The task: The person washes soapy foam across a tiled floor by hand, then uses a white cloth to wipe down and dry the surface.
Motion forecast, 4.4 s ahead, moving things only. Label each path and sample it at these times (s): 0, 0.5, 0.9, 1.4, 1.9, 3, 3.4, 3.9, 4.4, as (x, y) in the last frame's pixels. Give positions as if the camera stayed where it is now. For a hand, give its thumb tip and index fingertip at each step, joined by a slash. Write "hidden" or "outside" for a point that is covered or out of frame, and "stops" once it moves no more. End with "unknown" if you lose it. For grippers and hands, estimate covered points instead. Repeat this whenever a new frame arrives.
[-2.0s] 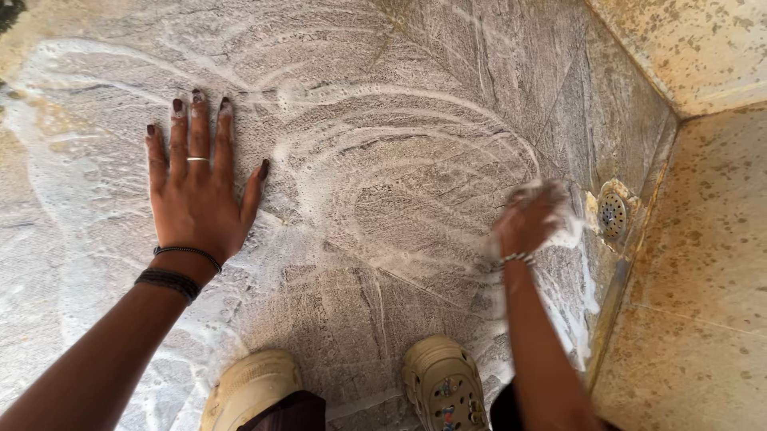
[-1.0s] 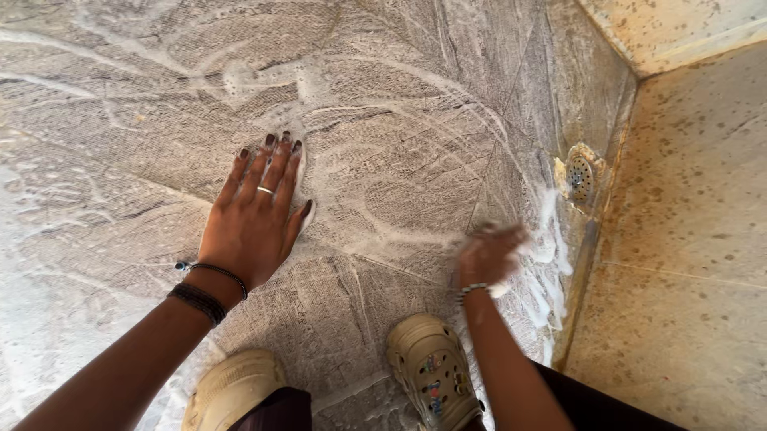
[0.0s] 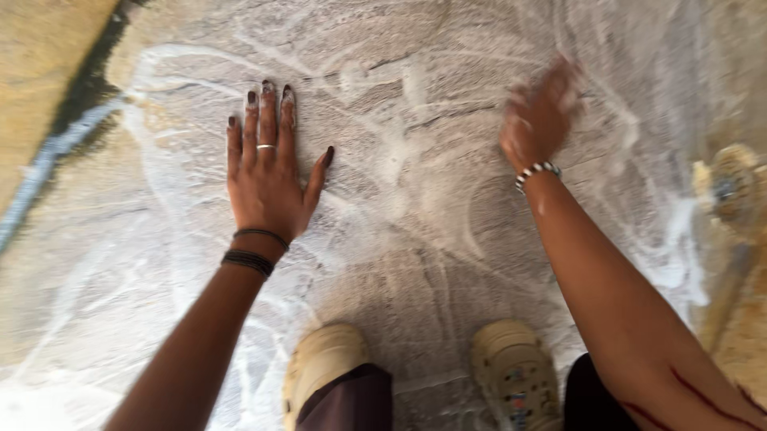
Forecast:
white cloth: hidden hidden hidden hidden outside outside outside (130, 349) (178, 171)
left hand: (325, 150)/(282, 96) (252, 170)/(207, 136) (254, 161)/(209, 129) (248, 173)/(246, 130) (130, 244)/(136, 250) outside outside (84, 375)/(66, 391) (69, 212)/(80, 190)
right hand: (525, 82)/(563, 57) (275, 163)/(261, 115) (368, 71)/(371, 37) (314, 165)/(304, 114) (176, 212)/(167, 202) (144, 306)/(112, 306) (172, 319)/(126, 307) (230, 375)/(136, 320) (216, 141)/(211, 138)

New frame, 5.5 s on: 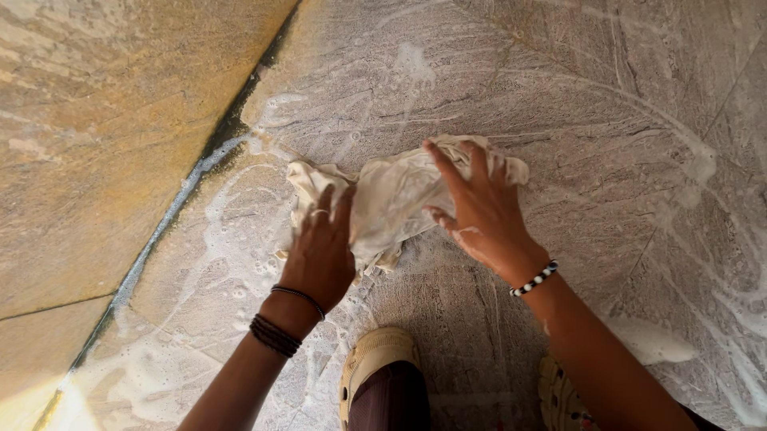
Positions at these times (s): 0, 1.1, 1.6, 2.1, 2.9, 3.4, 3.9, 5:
white cloth: (389, 199) (370, 165) (365, 176) (373, 177) (360, 136) (392, 221) (376, 109) (369, 99)
left hand: (339, 249)/(342, 187) (354, 212)/(353, 159) (355, 214)/(349, 160) (361, 229)/(359, 173) (357, 177)/(344, 128) (385, 260)/(379, 208) (372, 149)/(361, 95) (361, 139)/(354, 85)
right hand: (427, 218)/(431, 149) (425, 173)/(386, 149) (406, 161)/(370, 146) (402, 205)/(387, 172) (378, 147)/(366, 107) (412, 236)/(400, 198) (392, 119)/(387, 79) (404, 108)/(380, 72)

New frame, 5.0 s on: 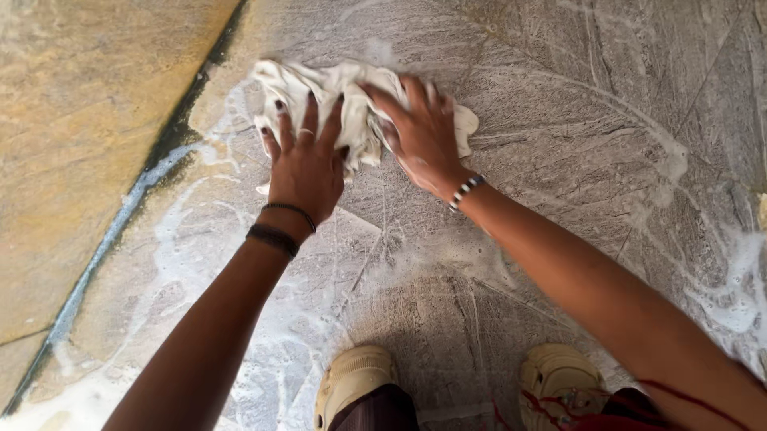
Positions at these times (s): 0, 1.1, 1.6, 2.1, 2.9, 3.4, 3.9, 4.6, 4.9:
white cloth: (351, 115) (377, 168) (351, 184) (298, 180) (251, 100) (360, 209) (340, 73) (389, 230) (335, 98)
left hand: (344, 154)/(337, 101) (375, 210)/(356, 157) (349, 221)/(324, 174) (321, 228)/(273, 190) (274, 146)/(232, 100) (375, 259)/(351, 214) (345, 119)/(326, 60) (383, 268)/(375, 223) (328, 129)/(315, 76)
right hand: (387, 123)/(364, 88) (410, 189)/(386, 150) (402, 190)/(345, 163) (311, 208)/(284, 154) (261, 142)/(235, 92) (387, 253)/(362, 222) (355, 110)/(341, 67) (402, 269)/(395, 235) (345, 125)/(335, 81)

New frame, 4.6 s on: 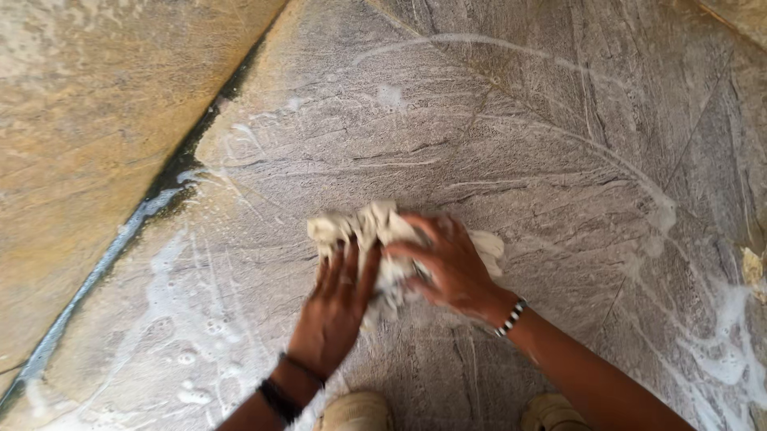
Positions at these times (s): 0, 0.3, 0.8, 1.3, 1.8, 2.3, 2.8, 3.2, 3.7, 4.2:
white cloth: (386, 245) (334, 123) (388, 259) (353, 113) (388, 226) (383, 207) (381, 202) (401, 288) (363, 169) (407, 260)
left hand: (382, 282)/(374, 239) (327, 151)/(316, 103) (388, 297)/(382, 251) (347, 131)/(345, 77) (383, 262)/(377, 213) (379, 224)/(371, 177) (380, 229)/(371, 180) (403, 317)/(394, 266) (361, 192)/(356, 141) (391, 277)/(403, 231)
right hand: (398, 283)/(392, 250) (343, 148)/(334, 108) (400, 297)/(397, 258) (361, 133)/(358, 88) (397, 268)/(389, 227) (395, 224)/(383, 189) (393, 227)/(383, 192) (415, 314)/(401, 277) (374, 194)/(366, 155) (417, 283)/(407, 246)

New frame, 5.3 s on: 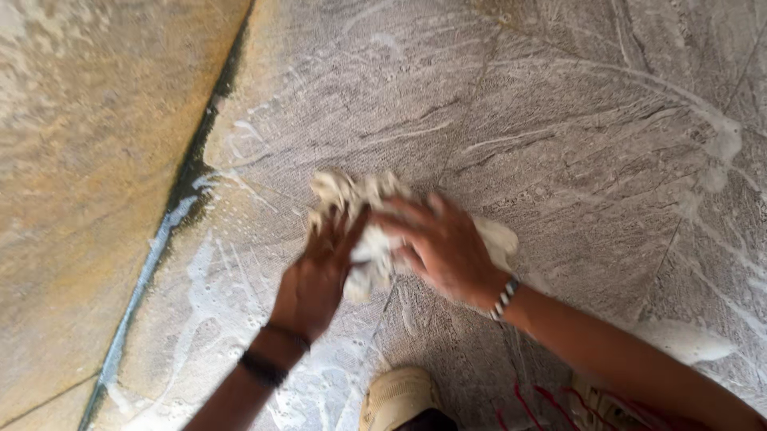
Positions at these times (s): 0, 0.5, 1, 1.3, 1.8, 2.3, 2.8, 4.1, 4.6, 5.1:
white cloth: (378, 233) (343, 126) (379, 243) (357, 215) (341, 193) (376, 188) (412, 203) (368, 162) (373, 203) (305, 209)
left hand: (352, 247)/(361, 198) (340, 162)/(327, 108) (381, 271)/(357, 217) (356, 245)/(334, 191) (314, 225)/(305, 171) (312, 217)/(311, 181) (363, 201)/(346, 169) (386, 201)/(365, 156) (401, 265)/(397, 223) (364, 270)/(355, 246)
right hand: (391, 248)/(373, 213) (361, 154)/(343, 120) (399, 260)/(373, 230) (377, 226)/(352, 197) (404, 224)/(410, 178) (452, 178)/(445, 128) (525, 188)/(481, 133) (376, 157)/(367, 96) (424, 237)/(404, 200) (368, 262)/(333, 212)

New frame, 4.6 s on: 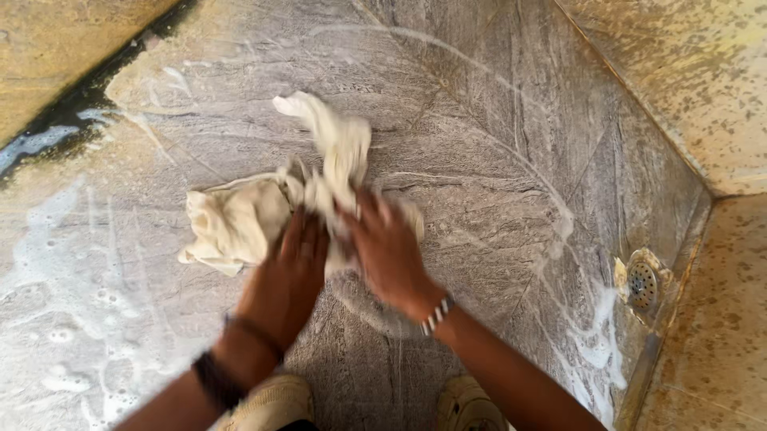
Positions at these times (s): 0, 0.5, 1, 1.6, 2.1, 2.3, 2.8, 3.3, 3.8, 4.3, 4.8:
white cloth: (306, 198) (238, 172) (208, 163) (278, 263) (211, 184) (218, 130) (286, 169) (319, 214) (245, 132) (464, 81) (394, 166)
left hand: (305, 267)/(318, 226) (270, 254)/(268, 230) (281, 257)/(221, 199) (330, 362)/(283, 277) (283, 256)/(218, 183) (286, 204)/(233, 121) (341, 288)/(303, 181) (306, 281)/(288, 237) (235, 193)/(212, 137) (261, 200)/(245, 127) (272, 186)/(245, 116)
right hand: (339, 246)/(334, 207) (274, 252)/(265, 187) (273, 238)/(249, 187) (286, 320)/(259, 282) (246, 184)/(184, 162) (256, 126)/(212, 96) (327, 202)/(303, 164) (325, 296)/(284, 266) (205, 160)/(182, 132) (466, 69)/(474, 50) (371, 164)/(374, 140)

